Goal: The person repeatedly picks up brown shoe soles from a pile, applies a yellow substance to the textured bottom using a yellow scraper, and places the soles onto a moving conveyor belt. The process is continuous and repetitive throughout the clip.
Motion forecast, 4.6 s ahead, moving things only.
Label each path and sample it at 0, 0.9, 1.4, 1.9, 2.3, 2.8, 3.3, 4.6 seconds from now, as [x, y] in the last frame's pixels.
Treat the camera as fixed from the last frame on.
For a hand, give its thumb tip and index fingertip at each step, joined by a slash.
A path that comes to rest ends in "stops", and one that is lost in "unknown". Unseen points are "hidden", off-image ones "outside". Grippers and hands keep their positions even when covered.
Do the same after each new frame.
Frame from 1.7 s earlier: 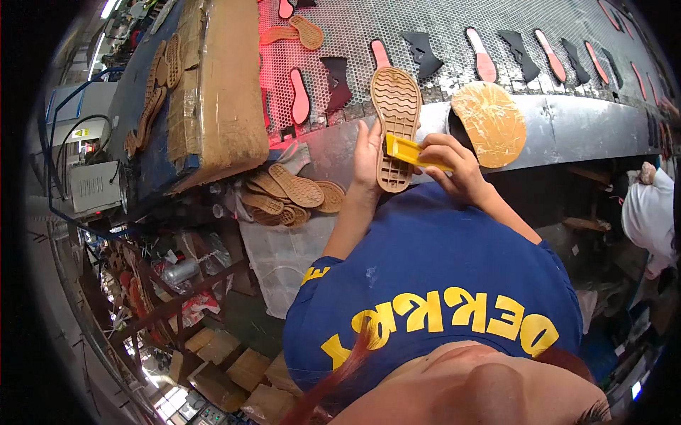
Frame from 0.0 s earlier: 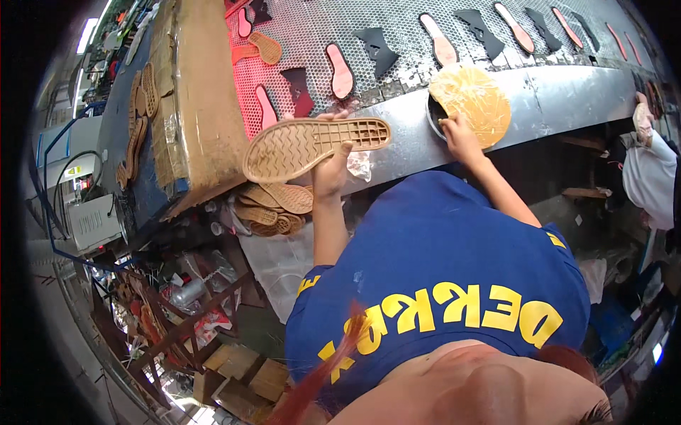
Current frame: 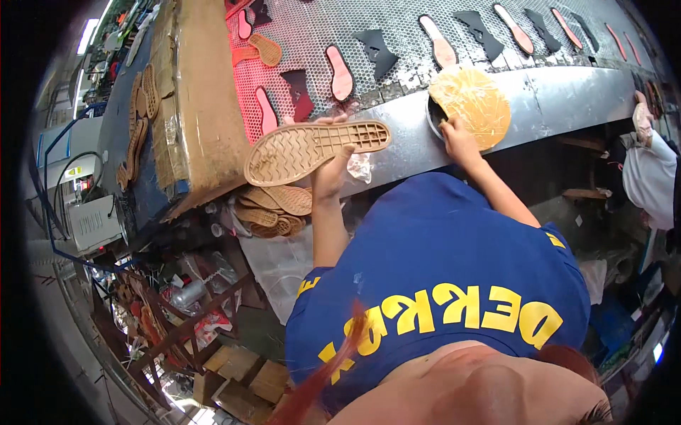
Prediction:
yellow scraper brush: hidden [409, 118] [385, 130] [385, 119] [360, 144] [349, 166] [344, 175] [416, 85]
brown shoe sole: [315, 147] [336, 165] [346, 164] [349, 159] [353, 152] [363, 144] [365, 145] [343, 133]
left hand: [351, 143]/[326, 114] [366, 147]/[349, 116] [373, 148]/[358, 110] [381, 140]/[358, 112] [380, 135]/[343, 113] [381, 144]/[356, 110] [356, 148]/[357, 111] [324, 108]/[365, 95]
right hand: [446, 132]/[444, 126] [431, 136]/[430, 123] [403, 155]/[407, 138] [400, 145]/[407, 129] [377, 182]/[386, 156] [375, 220]/[373, 181] [380, 215]/[373, 186] [429, 87]/[427, 69]

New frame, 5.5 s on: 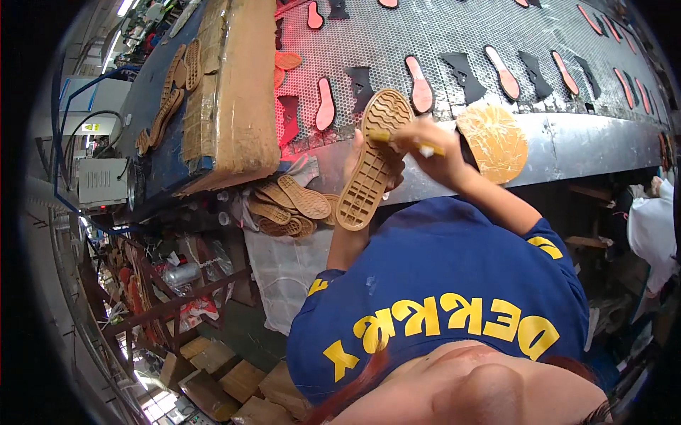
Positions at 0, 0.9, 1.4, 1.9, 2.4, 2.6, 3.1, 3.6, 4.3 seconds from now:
yellow scraper brush: [402, 141] [382, 195] [465, 137] [483, 154] [481, 143] [487, 150] [477, 157] [478, 150] [446, 98]
brown shoe sole: [375, 159] [368, 152] [328, 66] [295, 59] stops
brown shoe sole: [304, 198] [304, 198] [304, 198] [304, 198] [299, 197] [299, 187] [345, 157] [355, 128] [418, 138]
left hand: [351, 132]/[396, 131] [343, 132]/[386, 121] [298, 69]/[325, 54] [345, 183]/[320, 172] [318, 203]/[296, 196] [298, 187]/[283, 180] [352, 174]/[347, 174] [353, 147]/[363, 135] [376, 155]/[418, 147]
right hand: [403, 142]/[398, 133] [385, 198]/[373, 189] [468, 135]/[466, 126] [487, 153]/[487, 145] [482, 141]/[481, 134] [483, 147]/[483, 140] [480, 159]/[477, 152] [481, 150]/[483, 146] [462, 111]/[463, 103]

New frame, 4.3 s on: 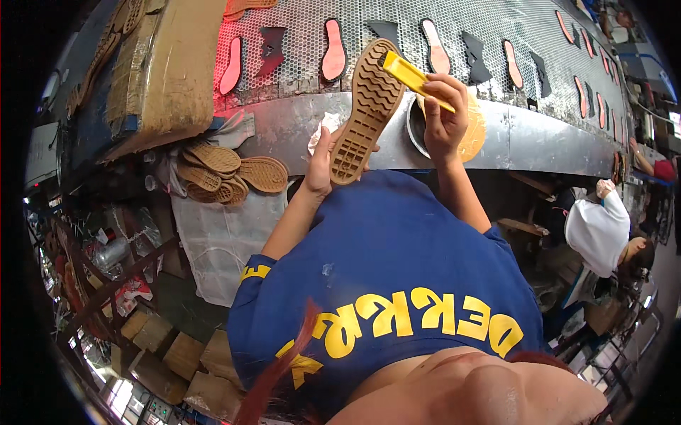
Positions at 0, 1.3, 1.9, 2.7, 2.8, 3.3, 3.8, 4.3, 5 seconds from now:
yellow scraper brush: [411, 78] [393, 125] [380, 161] [392, 183] [391, 188] [477, 124] [439, 134] [438, 135] [462, 140]
brown shoe sole: [367, 110] [371, 126] [368, 119] [398, 147] [399, 155] [401, 173] [301, 147] [339, 150] [404, 174]
left hand: [319, 124]/[365, 120] [317, 127]/[374, 130] [336, 121]/[375, 118] [338, 119]/[394, 134] [341, 123]/[398, 141] [343, 132]/[401, 154] [351, 153]/[325, 106] [348, 162]/[312, 108] [401, 183]/[407, 130]
right hand: [425, 95]/[428, 86] [405, 144]/[410, 131] [393, 182]/[400, 169] [422, 193]/[423, 183] [428, 192]/[426, 183] [518, 127]/[513, 117] [436, 141]/[435, 133] [447, 139]/[445, 136] [464, 169]/[474, 155]

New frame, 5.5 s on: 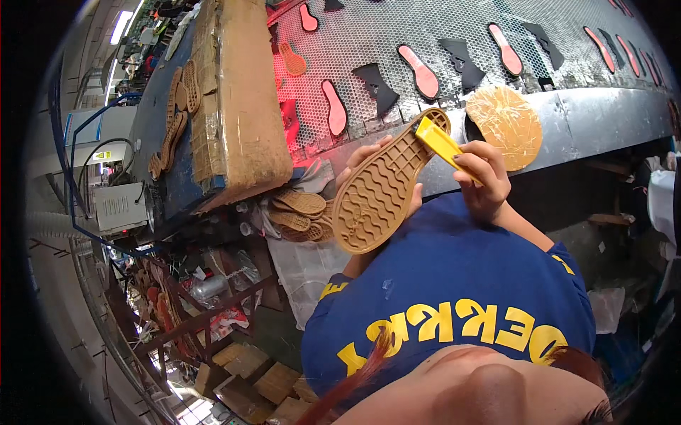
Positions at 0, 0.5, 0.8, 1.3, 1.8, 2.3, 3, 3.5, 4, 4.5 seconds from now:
yellow scraper brush: [443, 143] [409, 169] [405, 178] [413, 180] [461, 147] [413, 121] [430, 157] [439, 164] [502, 106] [450, 164]
brown shoe sole: [385, 183] [402, 166] [419, 157] [435, 156] [419, 143] [408, 137] [453, 154] [467, 156] [418, 133] [432, 153]
left hand: [416, 187]/[400, 142] [407, 153]/[383, 129] [427, 153]/[412, 123] [420, 160]/[421, 123] [446, 169]/[418, 109] [447, 160]/[420, 104] [463, 189]/[443, 103] [458, 184]/[450, 103] [367, 118]/[410, 87] [380, 114]/[435, 93]
right hand: [449, 175]/[460, 156] [419, 213]/[429, 186] [421, 228]/[428, 198] [435, 222]/[438, 199] [478, 177]/[490, 156] [449, 148]/[448, 136] [472, 184]/[466, 177] [481, 195]/[476, 187] [512, 123]/[517, 104] [469, 142]/[461, 138]

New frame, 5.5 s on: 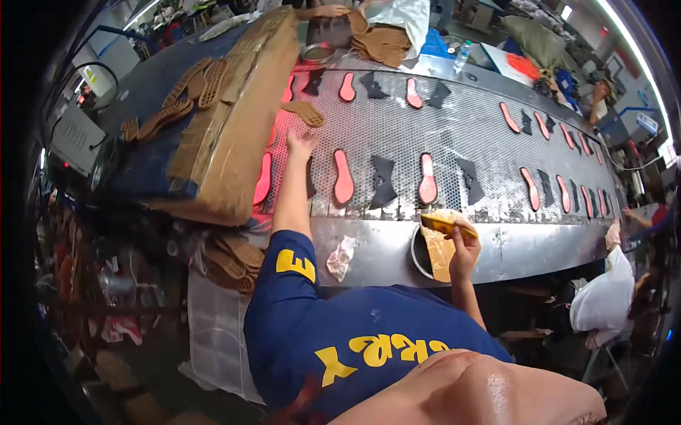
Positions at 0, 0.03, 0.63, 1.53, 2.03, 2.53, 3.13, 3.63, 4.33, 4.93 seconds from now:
yellow scraper brush: [447, 225] [444, 226] [440, 249] [438, 256] [458, 256] [449, 247] [447, 245] [455, 244] [456, 247] [462, 251]
brown shoe sole: [244, 252] [244, 252] [244, 252] [266, 254] [273, 250] [274, 249] [287, 253] [281, 241] [289, 250] [293, 251]
left hand: [288, 131]/[303, 133] [283, 135]/[296, 139] [266, 254]/[250, 247] [298, 266]/[291, 253] [306, 269]/[298, 257] [306, 259]/[295, 249] [330, 261]/[322, 251] [317, 219]/[314, 218] [307, 256]/[301, 258] [296, 254]/[300, 253]
right hand: [454, 228]/[455, 222] [454, 229]/[455, 223] [448, 246]/[447, 243] [442, 253]/[441, 247] [463, 255]/[462, 251] [455, 245]/[453, 240] [454, 244]/[452, 239] [460, 242]/[460, 237] [459, 245]/[458, 239] [464, 254]/[462, 248]

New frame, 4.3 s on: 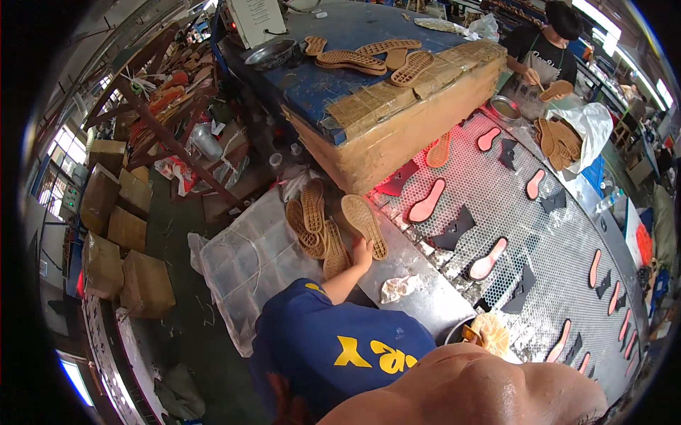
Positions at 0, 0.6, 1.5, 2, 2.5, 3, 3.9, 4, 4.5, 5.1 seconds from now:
brown shoe sole: [364, 224] [365, 228] [365, 231] [370, 234] [376, 236] [372, 234] [373, 239] [372, 238] [378, 239] [382, 244]
left hand: [371, 241]/[366, 237] [366, 232]/[369, 234] [364, 235]/[371, 236] [368, 237]/[375, 238] [377, 235]/[382, 240] [369, 235]/[378, 242] [372, 241]/[375, 242] [371, 240]/[372, 239] [373, 237]/[373, 237] [369, 236]/[381, 241]
right hand: [473, 335]/[477, 330] [470, 345]/[473, 339] [465, 349]/[467, 345] [468, 353]/[471, 349] [470, 355]/[473, 352] [469, 356]/[472, 352] [471, 362]/[475, 357] [471, 361]/[475, 357] [474, 364]/[477, 360] [478, 363]/[482, 359]

